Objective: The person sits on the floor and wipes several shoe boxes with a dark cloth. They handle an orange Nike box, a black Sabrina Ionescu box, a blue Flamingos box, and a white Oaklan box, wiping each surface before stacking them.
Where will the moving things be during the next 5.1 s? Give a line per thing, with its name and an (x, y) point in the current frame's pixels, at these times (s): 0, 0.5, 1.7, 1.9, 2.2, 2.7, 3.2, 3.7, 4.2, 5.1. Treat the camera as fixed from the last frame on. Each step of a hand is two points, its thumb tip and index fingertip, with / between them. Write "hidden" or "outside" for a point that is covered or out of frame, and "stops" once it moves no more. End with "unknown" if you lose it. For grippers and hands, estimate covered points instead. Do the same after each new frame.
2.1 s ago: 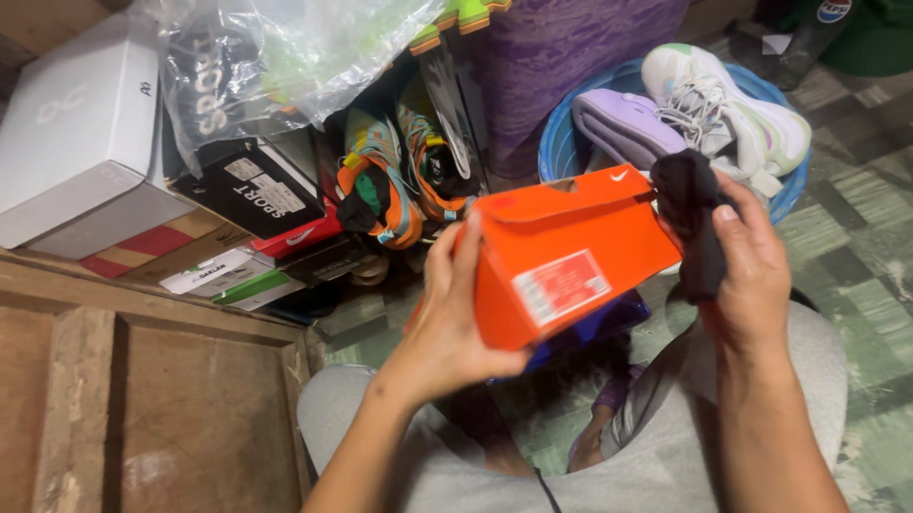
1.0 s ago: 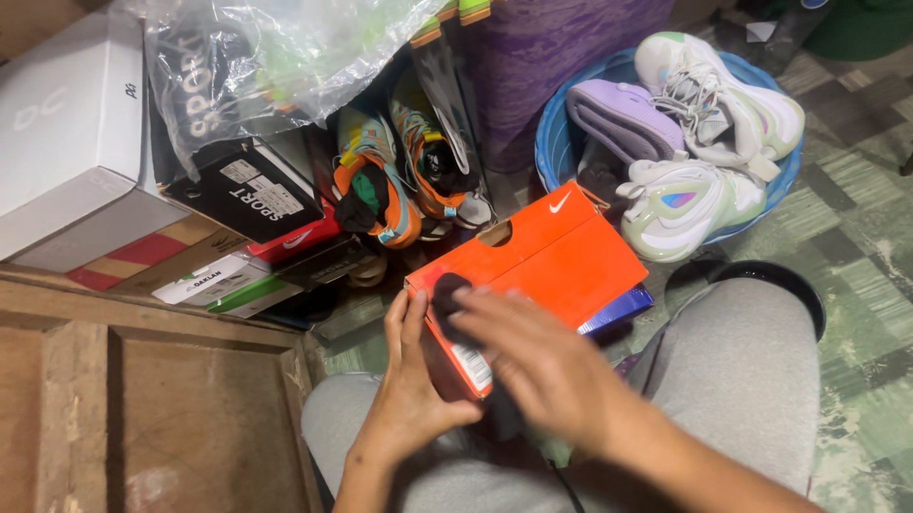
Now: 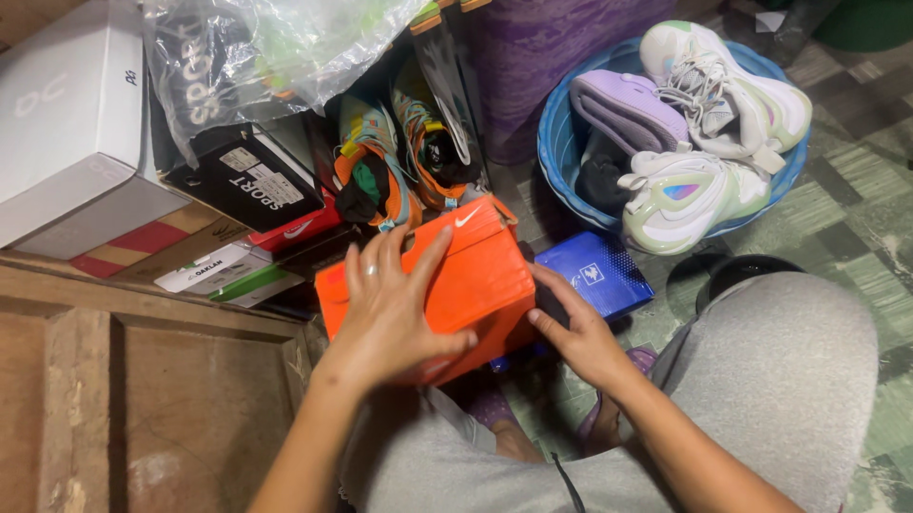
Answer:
orange Nike shoe box: (449, 292) (431, 302) (26, 392) outside outside outside outside outside outside outside
dark wiping cloth: (551, 302) (609, 277) (402, 294) (401, 294) (391, 284) (400, 290) (413, 280) (412, 282) (413, 286) (418, 288)
left hand: (468, 345)/(442, 225) (345, 340)/(295, 246) outside (69, 485)/outside (128, 323)/outside (84, 226)/outside (64, 210)/outside (63, 213)/outside (32, 207)/outside (91, 164)/outside
right hand: (529, 314)/(526, 266) (618, 259)/(608, 233) (400, 266)/(394, 259) (398, 262)/(393, 252) (392, 253)/(381, 244) (396, 256)/(385, 244) (414, 247)/(403, 241) (410, 251)/(401, 250) stops

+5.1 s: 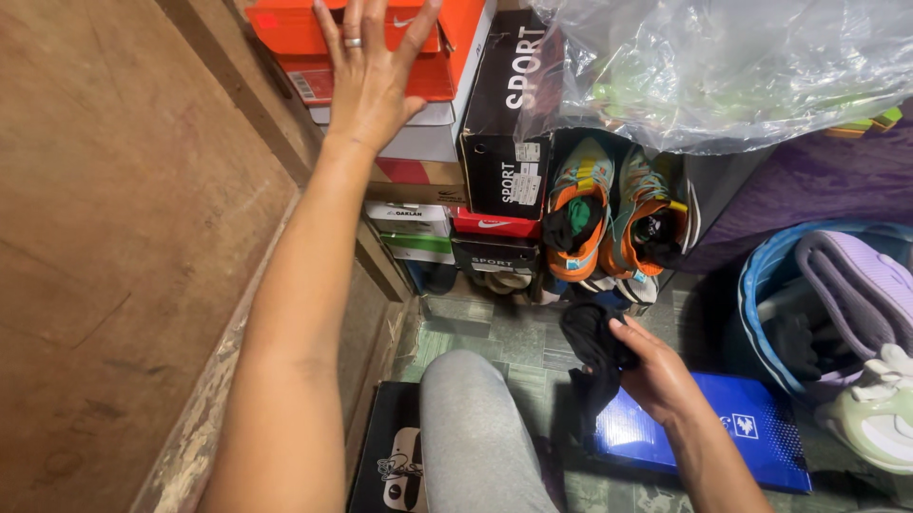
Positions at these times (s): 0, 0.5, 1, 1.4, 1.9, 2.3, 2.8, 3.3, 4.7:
orange Nike shoe box: (371, 43) (363, 94) stops
black Sabrina Ionescu shoe box: (392, 453) (392, 453) (392, 453) (391, 466) (394, 439) (401, 423) (395, 418) (404, 407) (408, 361)
dark wiping cloth: (595, 353) (592, 326) (485, 282) (446, 380) (460, 384) (472, 386) (469, 391) hidden (462, 403)
left hand: (418, 102)/(428, 6) (406, 143)/(388, 71) (365, 372)/(321, 341) outside (388, 496)/(388, 498) (386, 477)/(396, 478) (381, 481)/(395, 478) (381, 475)/(395, 475) (386, 436)/(420, 429)
right hand: (615, 323)/(598, 312) (610, 291)/(599, 278) (497, 260)/(485, 247) (442, 357)/(439, 355) (451, 367)/(457, 354) (457, 374)/(466, 360) (455, 380)/(460, 372) (451, 389)/(464, 391) (457, 364)/(451, 372)

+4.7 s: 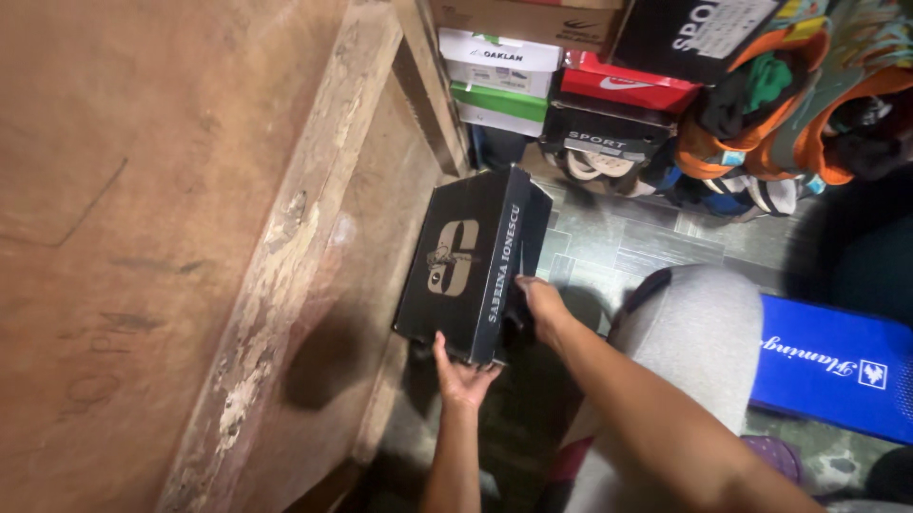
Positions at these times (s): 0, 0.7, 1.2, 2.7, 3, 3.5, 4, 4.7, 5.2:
black Sabrina Ionescu shoe box: (471, 264) (511, 262) (760, 406) (898, 451) (860, 426) outside (877, 414) (786, 375) (776, 370)
dark wiping cloth: (519, 316) (605, 238) outside (845, 356) outside (837, 266) outside (908, 227) (823, 308)
left hand: (436, 336)/(466, 333) (442, 349)/(468, 345) (479, 399)/(501, 357) (755, 385)/(683, 313) (744, 383)/(678, 308) (747, 386)/(709, 308) (741, 372)/(708, 296) (649, 329)/(646, 267) (633, 287)/(632, 281)
right hand: (520, 275)/(511, 282) (647, 184)/(629, 164) outside (792, 400)/(827, 353) (870, 384)/(899, 348) (806, 337)/(825, 273) (911, 370)/outside (862, 260)/(902, 217) (778, 363)/(795, 312)

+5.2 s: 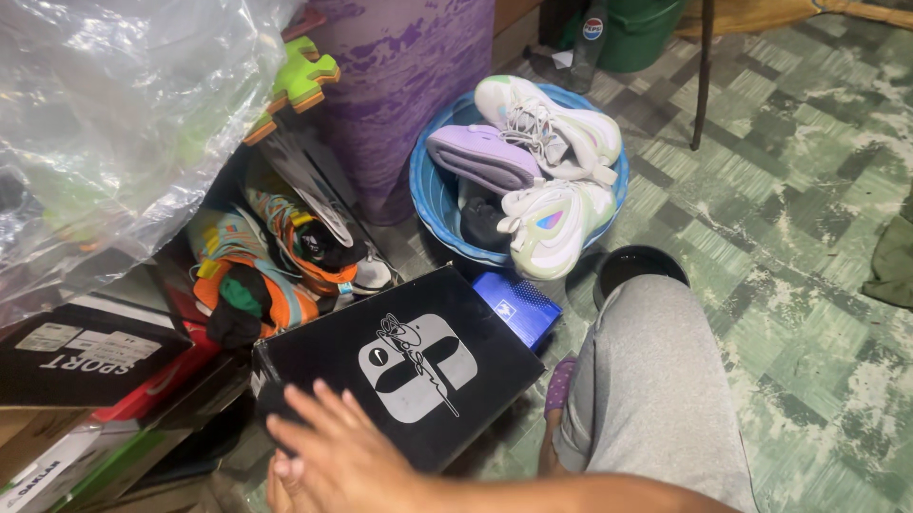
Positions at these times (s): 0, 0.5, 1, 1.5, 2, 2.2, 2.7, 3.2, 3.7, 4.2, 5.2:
black Sabrina Ionescu shoe box: (402, 378) (399, 392) (403, 383) (392, 394) (408, 383) (408, 383) (404, 393) (398, 380) (400, 384) stops
dark wiping cloth: (282, 406) (400, 357) (456, 333) (502, 313) (264, 345) (258, 351) (439, 268) (417, 369) (424, 349) (496, 322) (518, 334)
left hand: (280, 460)/(300, 435) (320, 456)/(284, 437) (315, 448)/(284, 431) (318, 448)/(286, 435) (325, 450)/(291, 438) (323, 449)/(287, 435) (326, 448)/(294, 441) (314, 443)/(285, 436) (313, 457)/(277, 450) (273, 387)/(256, 399) (288, 444)/(226, 400)
right hand: (295, 469)/(279, 423) (421, 402)/(404, 367) (361, 478)/(344, 431) (495, 336)/(492, 309) (270, 371)/(243, 340) (267, 400)/(245, 366) (442, 290)/(437, 266) (429, 424)/(415, 383) (437, 393)/(417, 361) (483, 328)/(478, 312) (499, 299)/(484, 292)

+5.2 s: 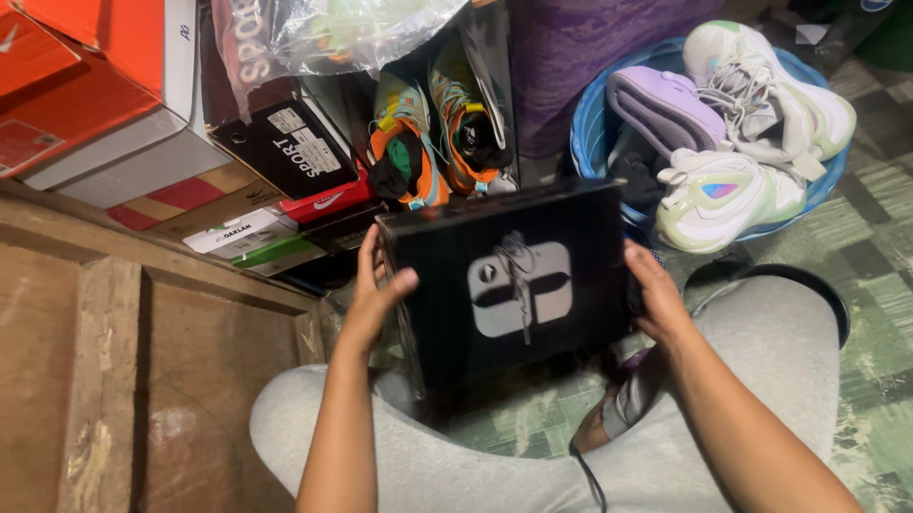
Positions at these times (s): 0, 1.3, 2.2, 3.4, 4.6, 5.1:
black Sabrina Ionescu shoe box: (509, 288) (514, 265) (533, 256) (538, 297) (528, 281) (532, 277)
dark wiping cloth: (633, 292) (608, 172) hidden (696, 280) hidden hidden
left hand: (413, 279)/(373, 229) (456, 357)/(384, 254) (459, 357)/(389, 257) (382, 275)/(430, 288) (460, 366)/(404, 268) (456, 370)/(399, 268)
right hand: (632, 251)/(617, 240) (598, 201)/(594, 170) (423, 275)/(415, 233) (694, 215)/(661, 203) (503, 258)/(510, 216) (532, 316)/(505, 290)

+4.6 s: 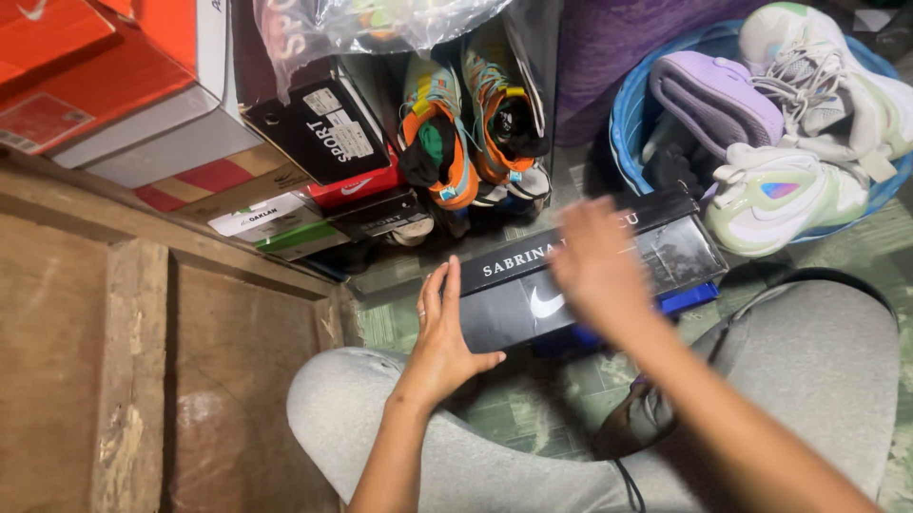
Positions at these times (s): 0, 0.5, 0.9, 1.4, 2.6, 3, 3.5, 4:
black Sabrina Ionescu shoe box: (578, 278) (582, 274) (584, 271) (583, 266) (665, 257) (652, 262) (662, 255) (532, 260)
dark wiping cloth: hidden hidden hidden (537, 305) (760, 212) (646, 199) (572, 284) (742, 269)
left hand: (500, 362)/(447, 258) (497, 366)/(442, 258) (504, 363)/(447, 258) (496, 363)/(442, 260) (621, 342)/(608, 181) (595, 351)/(561, 210) (583, 339)/(573, 223) (500, 295)/(402, 209)
right hand: (552, 252)/(563, 209) (580, 315)/(554, 287) (592, 301)/(566, 265) (566, 349)/(525, 320) (822, 181)/(784, 144) (654, 229)/(634, 174) (610, 305)/(578, 236) (773, 232)/(744, 211)

